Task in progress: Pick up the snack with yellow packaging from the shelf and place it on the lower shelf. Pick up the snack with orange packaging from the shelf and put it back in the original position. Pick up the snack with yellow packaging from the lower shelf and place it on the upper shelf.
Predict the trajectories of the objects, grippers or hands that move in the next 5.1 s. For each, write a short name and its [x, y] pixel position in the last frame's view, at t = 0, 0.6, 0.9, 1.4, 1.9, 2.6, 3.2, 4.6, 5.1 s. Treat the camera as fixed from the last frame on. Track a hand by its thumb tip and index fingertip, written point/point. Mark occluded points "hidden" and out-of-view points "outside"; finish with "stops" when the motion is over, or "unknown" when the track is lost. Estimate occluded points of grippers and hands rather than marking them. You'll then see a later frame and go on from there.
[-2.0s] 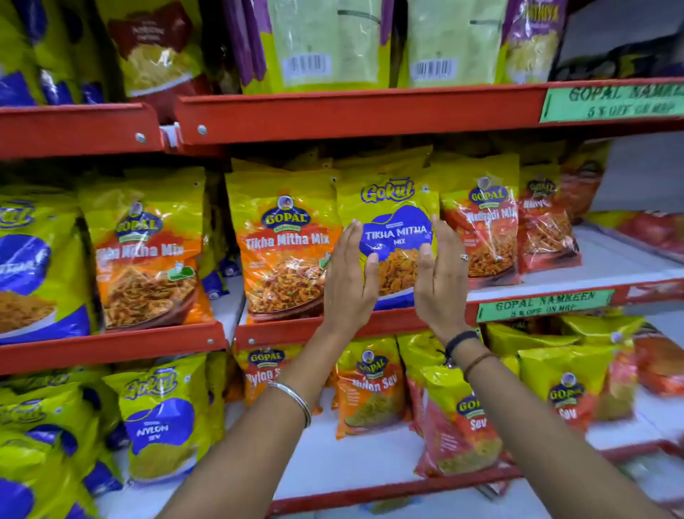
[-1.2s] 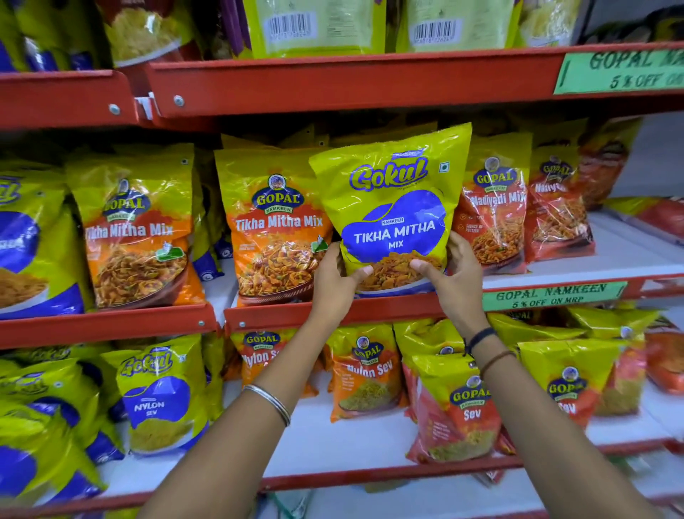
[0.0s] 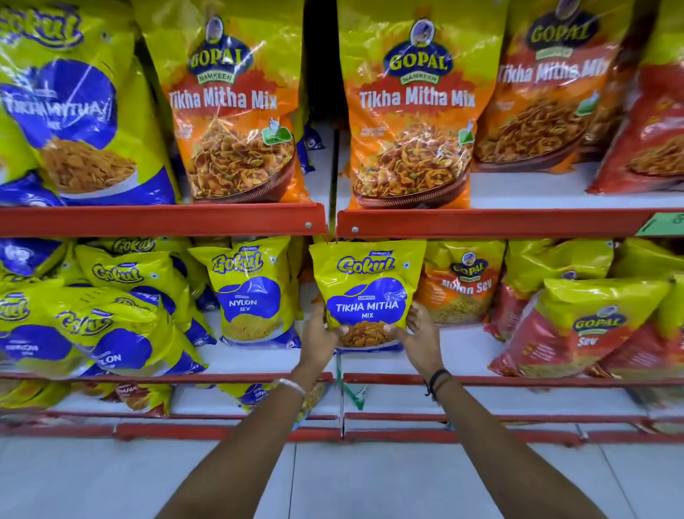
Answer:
orange Gopal Tikha Mitha Mix packet: [232, 98] [232, 98] [232, 98] [234, 101] [270, 106] [343, 254] [457, 178] [568, 102] [568, 102]
left hand: [351, 329]/[337, 304] [324, 287]/[320, 273] [216, 165]/[204, 143] [212, 154]/[201, 138] [233, 190]/[204, 145] [314, 306]/[300, 270] [437, 246]/[393, 198] [421, 275]/[415, 256] [350, 327]/[328, 308]
right hand: [384, 329]/[400, 303] [377, 295]/[389, 274] [325, 182]/[326, 168] [256, 153]/[292, 140] [307, 191]/[330, 152] [367, 312]/[388, 274] [487, 252]/[511, 204] [469, 272]/[468, 259] [389, 320]/[395, 301]

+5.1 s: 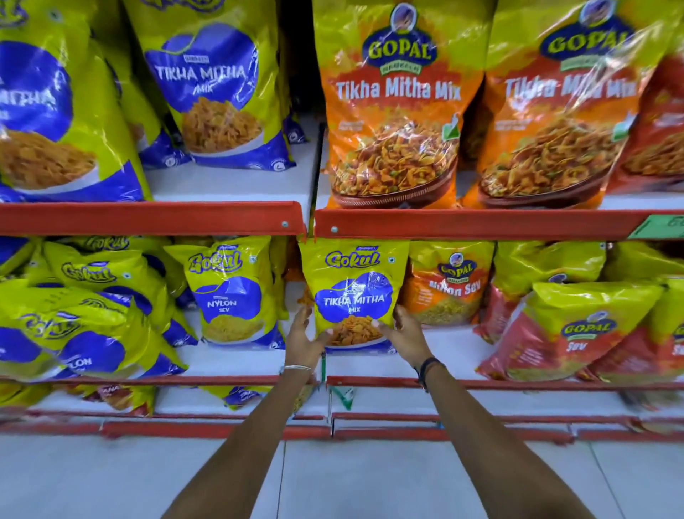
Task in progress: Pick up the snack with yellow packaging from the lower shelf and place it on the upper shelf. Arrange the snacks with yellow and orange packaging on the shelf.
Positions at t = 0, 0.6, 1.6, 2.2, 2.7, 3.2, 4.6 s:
yellow and blue Gokul Tikha Mitha Mix packet: [354, 294] [340, 312] [267, 225] [191, 92] [203, 103] [208, 103] [212, 102]
left hand: [334, 330]/[312, 309] [312, 361]/[307, 337] [221, 269]/[204, 236] [162, 151]/[142, 122] [122, 18]/[132, 64] [117, 34]/[122, 35] [410, 100]/[406, 61]
right hand: [373, 323]/[381, 303] [368, 351]/[373, 331] [315, 264]/[318, 243] [233, 146]/[234, 126] outside/[259, 21] outside [454, 92]/[459, 52]

